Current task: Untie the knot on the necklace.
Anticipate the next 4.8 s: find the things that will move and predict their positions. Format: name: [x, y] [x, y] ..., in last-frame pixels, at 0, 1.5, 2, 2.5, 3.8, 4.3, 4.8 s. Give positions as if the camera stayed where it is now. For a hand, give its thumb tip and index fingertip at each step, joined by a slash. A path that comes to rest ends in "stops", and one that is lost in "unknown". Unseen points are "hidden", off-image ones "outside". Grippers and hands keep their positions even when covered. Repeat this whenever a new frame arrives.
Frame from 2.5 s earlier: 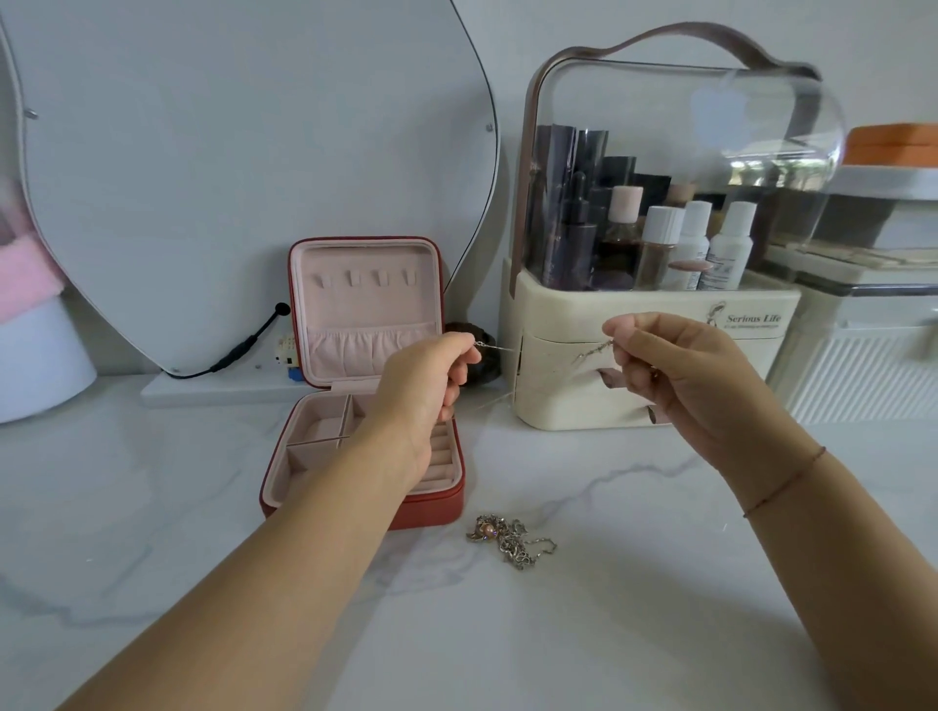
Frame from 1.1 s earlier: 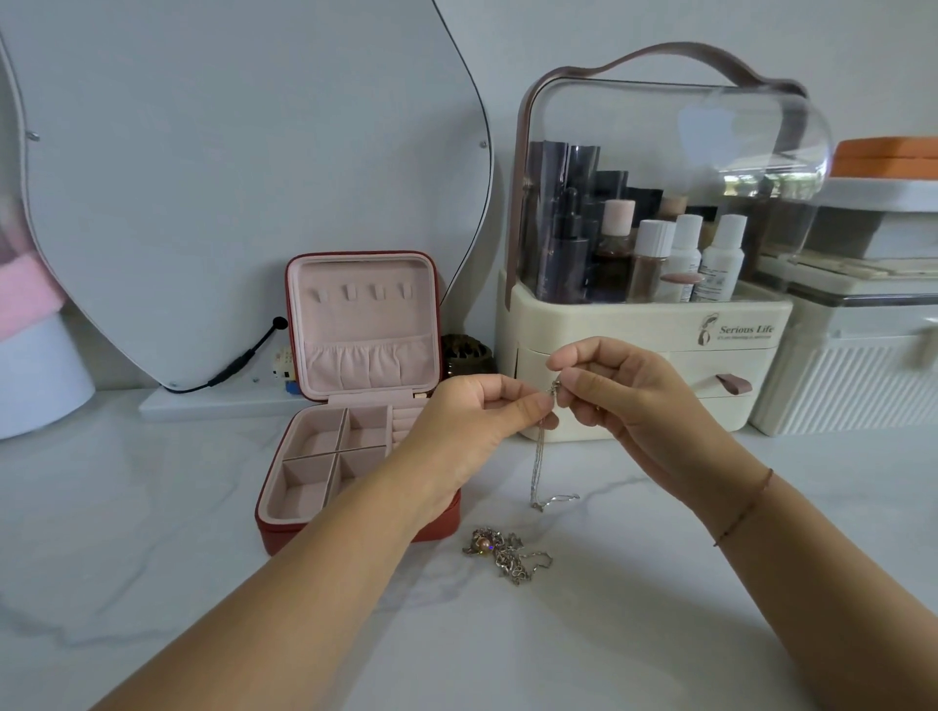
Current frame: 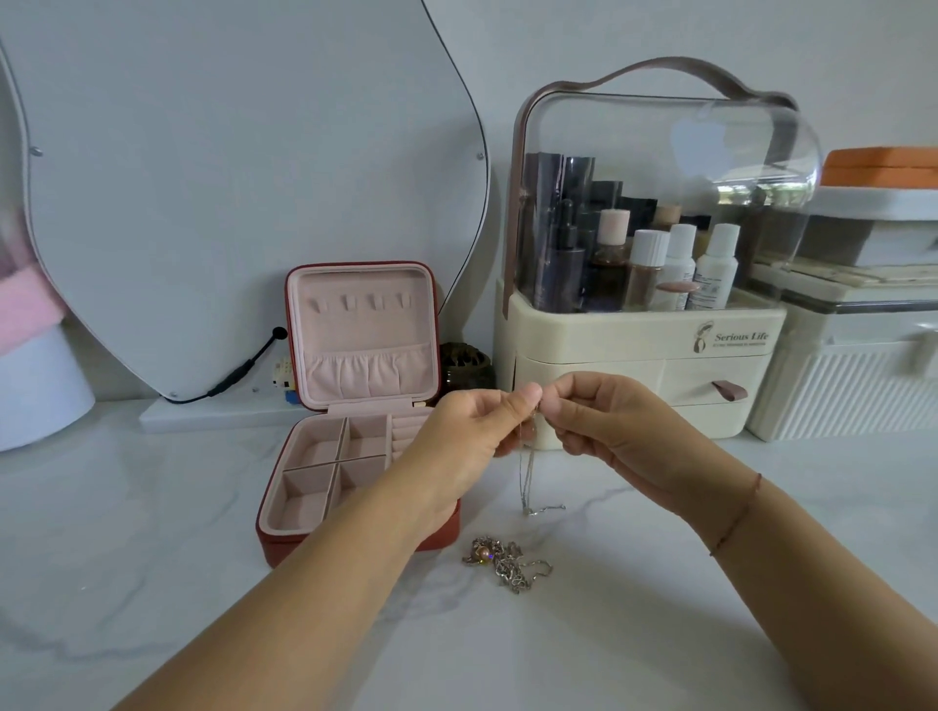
thin silver chain necklace: [528, 457] [533, 457] [534, 459] [530, 460] [534, 362] [510, 367] [535, 377]
left hand: [538, 382]/[542, 423] [551, 401]/[550, 397] [536, 404]/[541, 403] [534, 398]/[549, 401] [500, 379]/[507, 386] [477, 356]/[479, 361] [493, 352]/[489, 369]
right hand: [540, 405]/[536, 413] [546, 393]/[550, 399] [545, 397]/[543, 404] [536, 410]/[536, 409] [596, 348]/[589, 353] [560, 393]/[565, 401] [601, 352]/[594, 374]

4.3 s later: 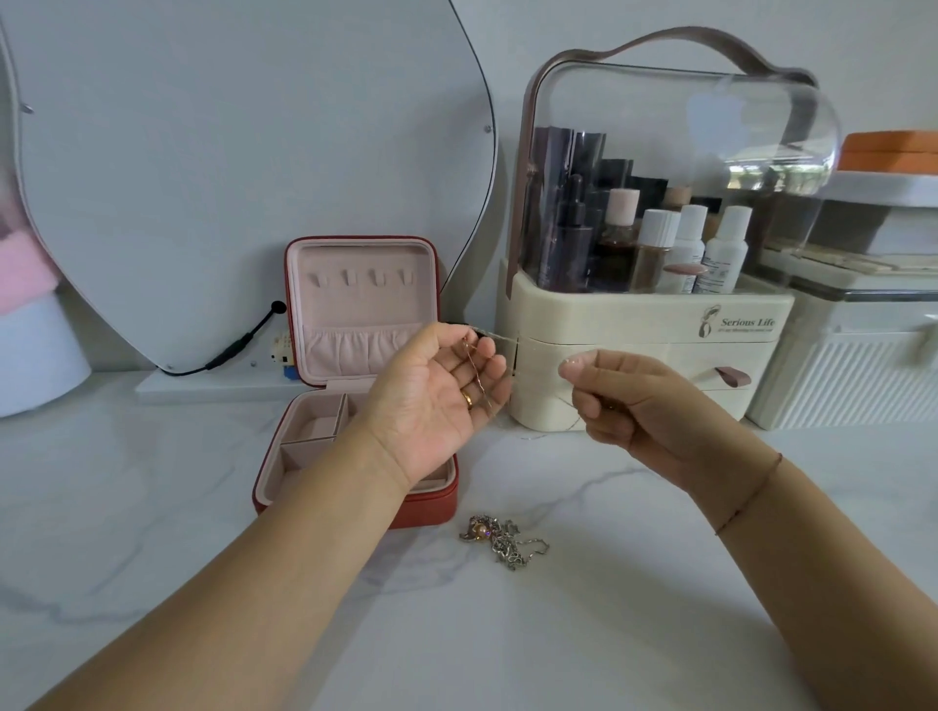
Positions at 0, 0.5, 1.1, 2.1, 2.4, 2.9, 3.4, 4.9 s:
thin silver chain necklace: [513, 344] [538, 355] [567, 362] [512, 440] [517, 430] [543, 431] [540, 435] [591, 364]
left hand: [479, 333]/[481, 338] [496, 329]/[492, 346] [506, 390]/[505, 369] [537, 392]/[546, 388] [529, 385]/[533, 382] [539, 384]/[559, 384] [542, 393]/[552, 407] [553, 391]/[556, 414]
right hand: [563, 372]/[568, 381] [606, 331]/[598, 353] [635, 304]/[632, 322] [559, 389]/[550, 369] [550, 393]/[545, 389] [552, 369]/[556, 389] [549, 373]/[566, 394] [662, 300]/[640, 315]

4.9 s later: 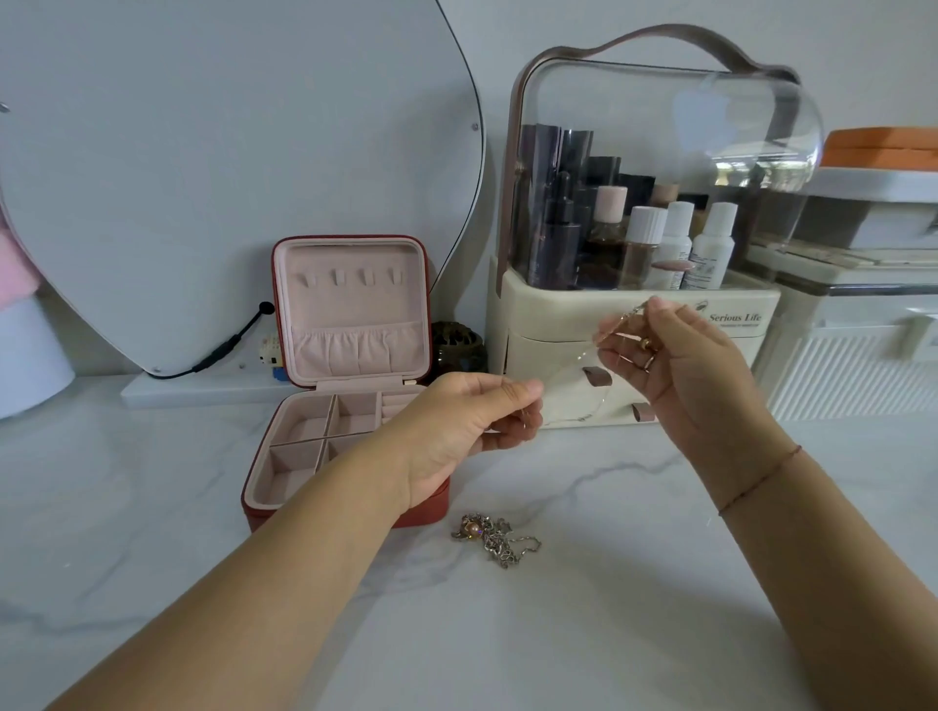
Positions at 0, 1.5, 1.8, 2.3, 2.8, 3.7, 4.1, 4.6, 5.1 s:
thin silver chain necklace: [580, 361] [546, 357] [570, 401] [543, 430] [534, 434] [534, 435] [525, 435] [514, 434] [541, 417]
left hand: [543, 388]/[546, 411] [461, 305]/[453, 355] [546, 381]/[521, 408] [548, 373]/[552, 371] [542, 375]/[551, 369] [535, 374]/[543, 378] [527, 377]/[530, 389] [512, 369]/[522, 373] [513, 369]/[529, 385]
right hand: [651, 296]/[628, 312] [613, 318]/[610, 332] [574, 329]/[578, 338] [553, 353]/[553, 358] [543, 359]/[551, 363] [556, 357]/[556, 363] [554, 357]/[556, 367] [555, 362]/[563, 368] [556, 358]/[576, 375]

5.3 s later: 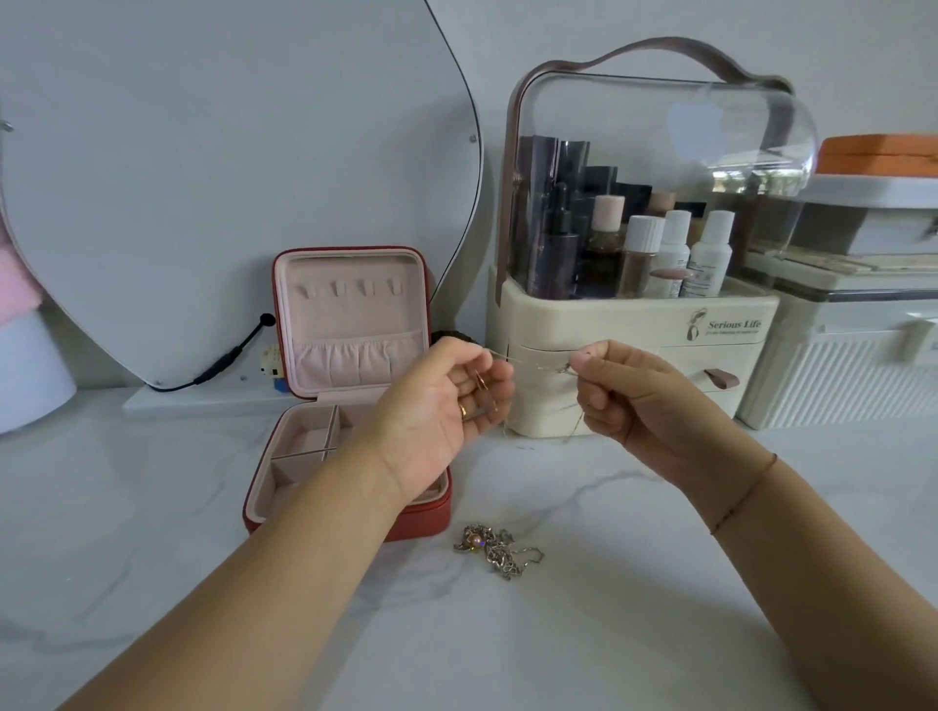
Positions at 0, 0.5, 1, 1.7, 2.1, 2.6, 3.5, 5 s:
thin silver chain necklace: [545, 374] [542, 356] [550, 432] [513, 444] [553, 431] [539, 438] [528, 445] [523, 450]
left hand: [483, 351]/[490, 362] [474, 336]/[490, 358] [539, 389]/[545, 375] [519, 388]/[527, 386] [523, 388]/[538, 370] [545, 399]/[551, 398] [530, 404]/[544, 398] [522, 393]/[529, 394]
right hand: [574, 361]/[584, 368] [604, 330]/[613, 341] [553, 370]/[554, 372] [549, 379]/[533, 375] [551, 369]/[538, 375] [544, 374]/[535, 384] [544, 372]/[541, 383] [529, 401]/[534, 403]

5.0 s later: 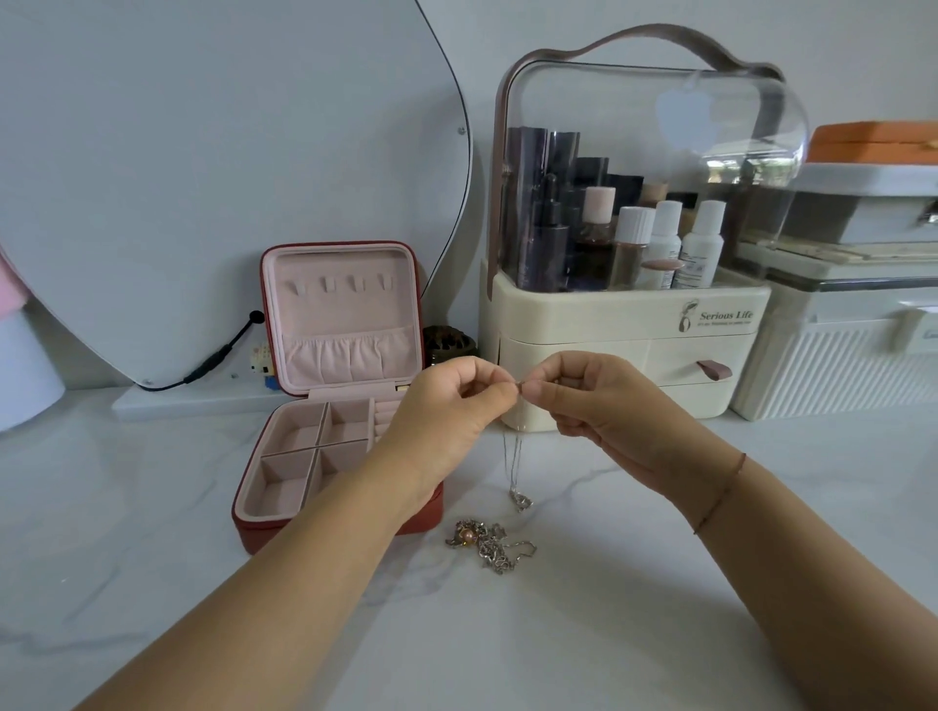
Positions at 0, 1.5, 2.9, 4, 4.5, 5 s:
thin silver chain necklace: [514, 444] [510, 441] [510, 439] [522, 440] [522, 443] [526, 369]
left hand: [514, 387]/[520, 388] [501, 369]/[511, 386] [518, 387]/[523, 387] [508, 376]/[518, 386] [530, 387]/[529, 384] [488, 362]/[483, 369]
right hand: [520, 395]/[525, 396] [529, 390]/[523, 402] [527, 394]/[528, 390] [534, 387]/[543, 387] [529, 393]/[534, 396] [581, 358]/[584, 356]

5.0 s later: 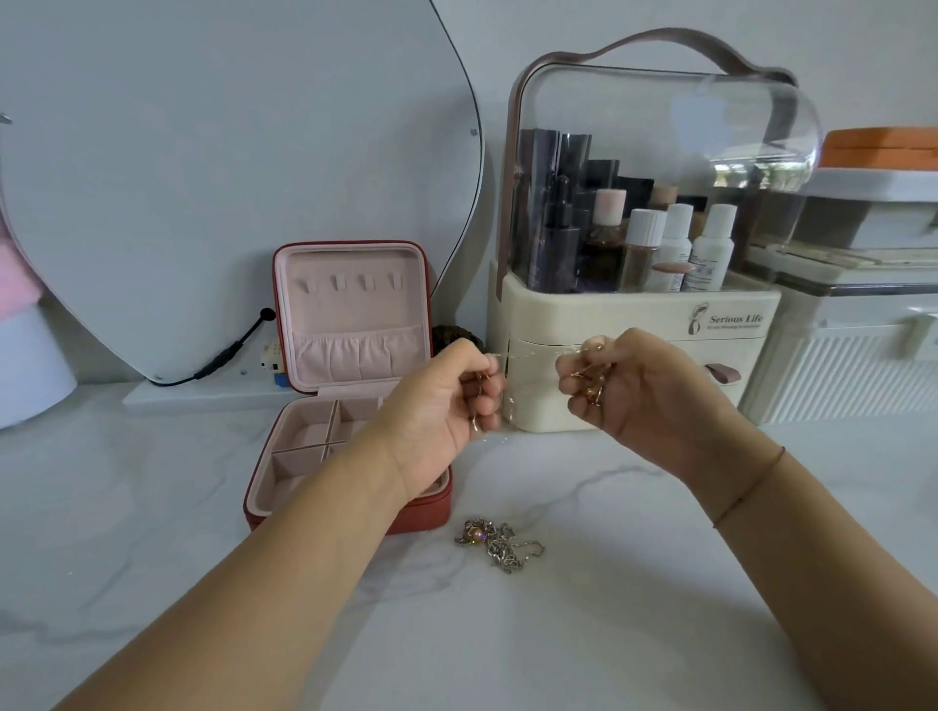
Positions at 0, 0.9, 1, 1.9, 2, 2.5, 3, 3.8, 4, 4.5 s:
thin silver chain necklace: [536, 369] [543, 360] [521, 351] [560, 396] [556, 408] [537, 433] [520, 434] [522, 438] [539, 441] [533, 450]
left hand: [499, 362]/[494, 369] [460, 335]/[442, 366] [436, 335]/[425, 361] [516, 383]/[512, 369] [532, 381]/[530, 360] [536, 375]/[543, 382] [517, 377]/[539, 384] [527, 390]/[539, 398] [524, 380]/[537, 391] [551, 395]/[553, 392]
right hand: [592, 360]/[595, 358] [611, 361]/[623, 363] [617, 359]/[627, 360] [574, 342]/[555, 331] [562, 349]/[544, 340] [541, 368]/[529, 360] [549, 365]/[526, 361] [541, 397]/[531, 382] [538, 395]/[532, 391] [544, 378]/[530, 389]

